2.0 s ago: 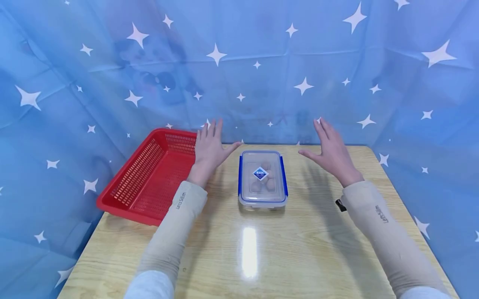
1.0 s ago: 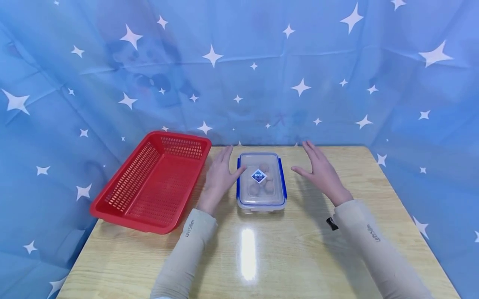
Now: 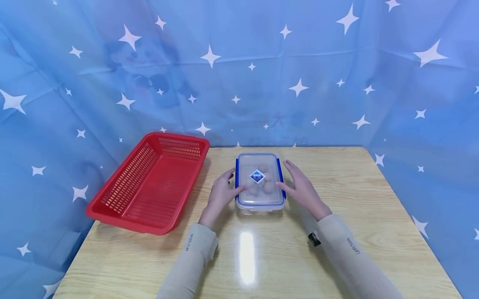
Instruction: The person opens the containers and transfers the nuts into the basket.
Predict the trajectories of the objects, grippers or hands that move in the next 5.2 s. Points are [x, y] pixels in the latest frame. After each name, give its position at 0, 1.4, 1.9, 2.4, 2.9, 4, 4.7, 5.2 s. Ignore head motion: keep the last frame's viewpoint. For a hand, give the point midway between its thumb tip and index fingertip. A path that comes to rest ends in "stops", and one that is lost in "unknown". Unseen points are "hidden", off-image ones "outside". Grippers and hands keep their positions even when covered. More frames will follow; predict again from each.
right hand: [286, 172] [287, 173] [287, 173] [290, 181] [282, 179] [280, 188] unknown

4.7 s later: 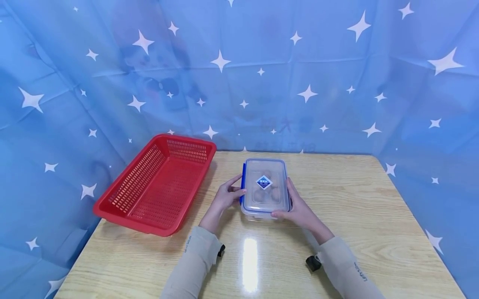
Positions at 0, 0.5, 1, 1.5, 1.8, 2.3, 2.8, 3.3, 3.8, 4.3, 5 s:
clear plastic lid with blue trim: [266, 185] [265, 186] [264, 186] [264, 186] [264, 186] [265, 186] [265, 185] [266, 182] [268, 171] [269, 158] [265, 163]
left hand: [249, 181] [248, 181] [242, 186] [248, 186] [250, 187] [250, 186] [250, 186] [250, 180] [250, 171] [246, 165] [238, 166]

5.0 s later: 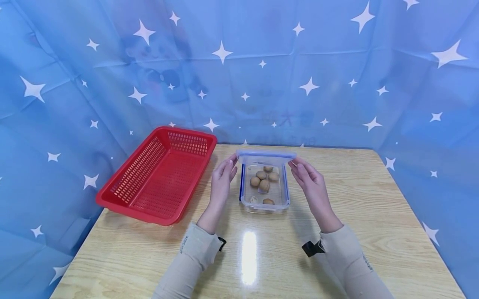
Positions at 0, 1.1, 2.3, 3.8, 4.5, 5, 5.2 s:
clear plastic lid with blue trim: [266, 155] [263, 163] [281, 164] [324, 176] [332, 189] [329, 192] [328, 192]
left hand: [239, 157] [242, 162] [261, 170] [314, 185] [326, 194] stops
right hand: [303, 161] [300, 167] [315, 169] [358, 181] unknown

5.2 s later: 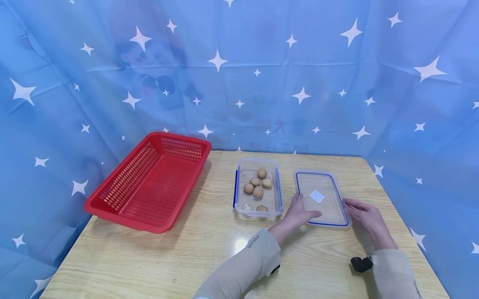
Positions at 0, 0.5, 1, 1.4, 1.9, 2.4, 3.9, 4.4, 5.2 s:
left hand: [317, 202] [317, 192] [291, 171] [271, 163] [259, 168] [257, 174] [277, 209] stops
right hand: [351, 202] [351, 199] [342, 186] [322, 180] [301, 184] [288, 192] [282, 198] stops

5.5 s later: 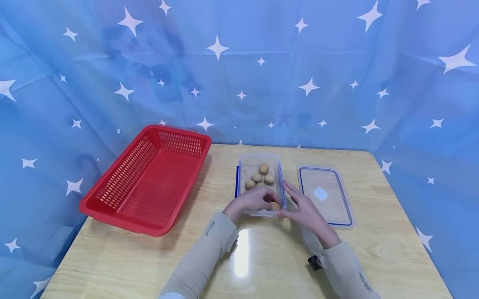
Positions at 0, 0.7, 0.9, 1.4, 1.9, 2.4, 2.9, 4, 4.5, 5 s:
walnut: [275, 206] [275, 191] [274, 180] [270, 148] [248, 125] [221, 115] [199, 112] [174, 127] [174, 134] [179, 141]
left hand: [283, 207] [283, 189] [282, 178] [278, 145] [255, 122] [227, 112] [204, 109] [177, 125] [177, 131] [182, 138]

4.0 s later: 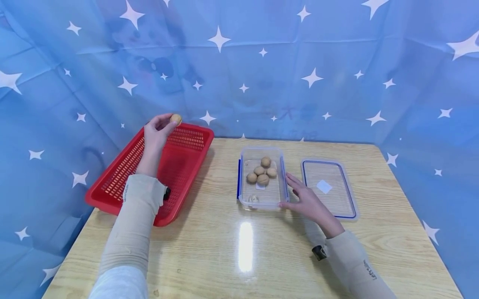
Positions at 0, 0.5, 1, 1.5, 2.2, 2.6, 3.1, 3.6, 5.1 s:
walnut: [176, 120] [177, 127] [181, 134] [187, 145] [190, 155] [190, 158] [195, 160] stops
left hand: [179, 117] [179, 124] [185, 132] [191, 142] [196, 153] [197, 156] [194, 153] [193, 144] [205, 117]

